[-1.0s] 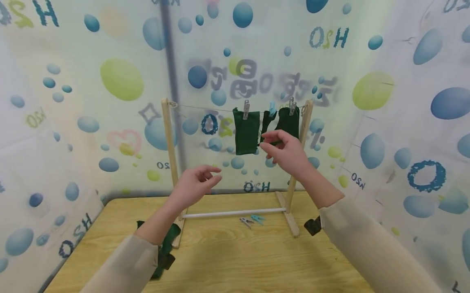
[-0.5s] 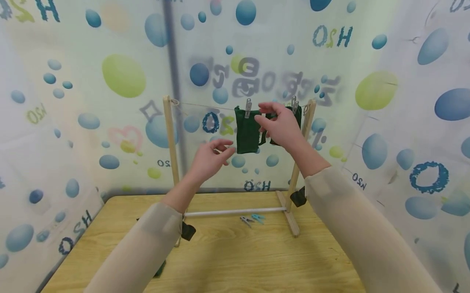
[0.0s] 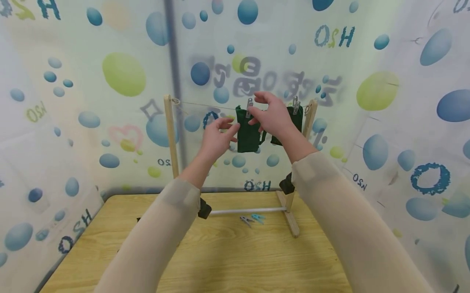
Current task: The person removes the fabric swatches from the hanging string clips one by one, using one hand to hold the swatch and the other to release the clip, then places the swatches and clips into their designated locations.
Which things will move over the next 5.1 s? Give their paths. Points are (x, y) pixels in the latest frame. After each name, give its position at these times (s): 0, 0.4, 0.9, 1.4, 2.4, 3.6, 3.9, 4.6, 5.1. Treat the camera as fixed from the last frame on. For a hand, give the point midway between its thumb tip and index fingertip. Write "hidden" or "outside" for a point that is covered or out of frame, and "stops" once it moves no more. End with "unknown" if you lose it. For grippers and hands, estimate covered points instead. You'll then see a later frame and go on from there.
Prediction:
dark green fabric swatch: (248, 132) (248, 133) (248, 134) (246, 134) (243, 136) (205, 203) (198, 215) (197, 229) (188, 250)
gray clothespin: (250, 107) (249, 106) (250, 105) (250, 106) (259, 112) (275, 170) (276, 177) (276, 197) (275, 215)
left hand: (233, 121) (234, 114) (236, 112) (236, 113) (232, 118) (210, 181) (204, 195) (197, 206) (190, 226)
right hand: (247, 99) (244, 98) (244, 101) (244, 103) (258, 111) (276, 169) (276, 177) (275, 195) (273, 212)

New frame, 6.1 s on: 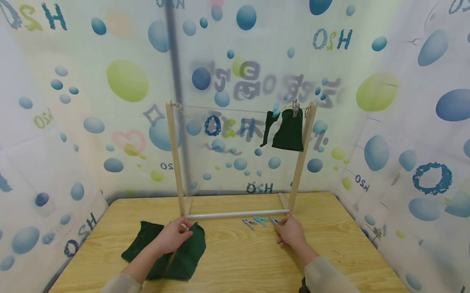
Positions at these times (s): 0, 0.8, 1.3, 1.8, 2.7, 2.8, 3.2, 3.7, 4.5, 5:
left hand: (188, 231) (190, 254) (190, 256) (190, 256) (190, 256) (190, 256) (190, 256) (196, 248) (212, 227) (222, 216)
right hand: (275, 225) (274, 225) (273, 224) (273, 224) (273, 225) (273, 224) (273, 225) (277, 218) (279, 194) (278, 181)

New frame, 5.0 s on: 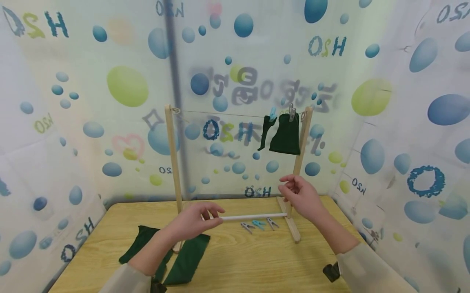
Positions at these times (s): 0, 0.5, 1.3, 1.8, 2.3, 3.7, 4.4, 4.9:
left hand: (220, 219) (225, 215) (233, 207) (246, 189) (260, 172) (260, 127) stops
right hand: (276, 184) (273, 179) (278, 167) (284, 150) (285, 137) (271, 110) (267, 111) (268, 116)

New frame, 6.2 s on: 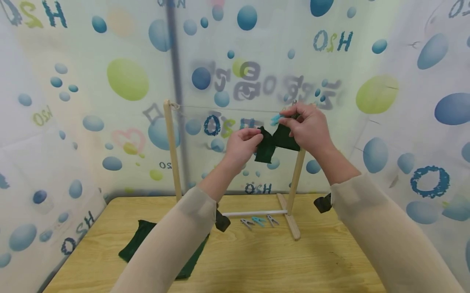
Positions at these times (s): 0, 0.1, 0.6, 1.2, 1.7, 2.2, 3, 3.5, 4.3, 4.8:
narrow dark green fabric swatch: (265, 146) (263, 150) (248, 170) (238, 192) (230, 209) (226, 224) (221, 244) (217, 251) stops
blue clothespin: (277, 120) (277, 123) (280, 145) (285, 170) (285, 195) (280, 214) (267, 234) (263, 234) stops
left hand: (258, 134) (256, 137) (243, 157) (233, 178) (227, 194) (223, 210) (221, 230) (216, 238) (212, 247) (212, 255)
right hand: (277, 118) (276, 122) (281, 144) (284, 170) (285, 194) (280, 214) (269, 235) stops

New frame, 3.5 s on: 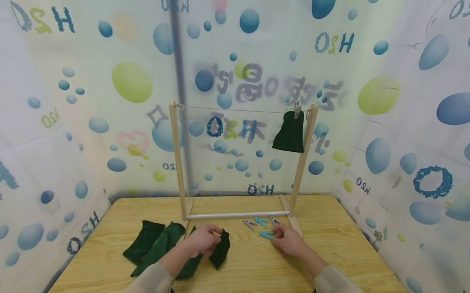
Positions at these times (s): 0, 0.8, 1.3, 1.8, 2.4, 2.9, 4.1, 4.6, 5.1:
left hand: (219, 238) (215, 247) (215, 255) (215, 259) (214, 259) (215, 258) (227, 242) (235, 237) (248, 222)
right hand: (268, 237) (269, 238) (268, 236) (267, 236) (267, 236) (267, 236) (278, 226) (283, 209) (294, 179)

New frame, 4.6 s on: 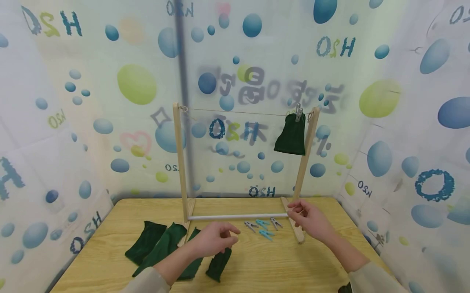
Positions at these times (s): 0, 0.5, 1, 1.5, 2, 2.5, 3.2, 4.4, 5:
left hand: (236, 238) (250, 223) (263, 198) (270, 174) (273, 152) (277, 136) (282, 126) (285, 124) (285, 122)
right hand: (284, 211) (296, 181) (301, 157) (308, 141) (312, 126) (308, 114) (297, 102) (295, 107) (300, 106)

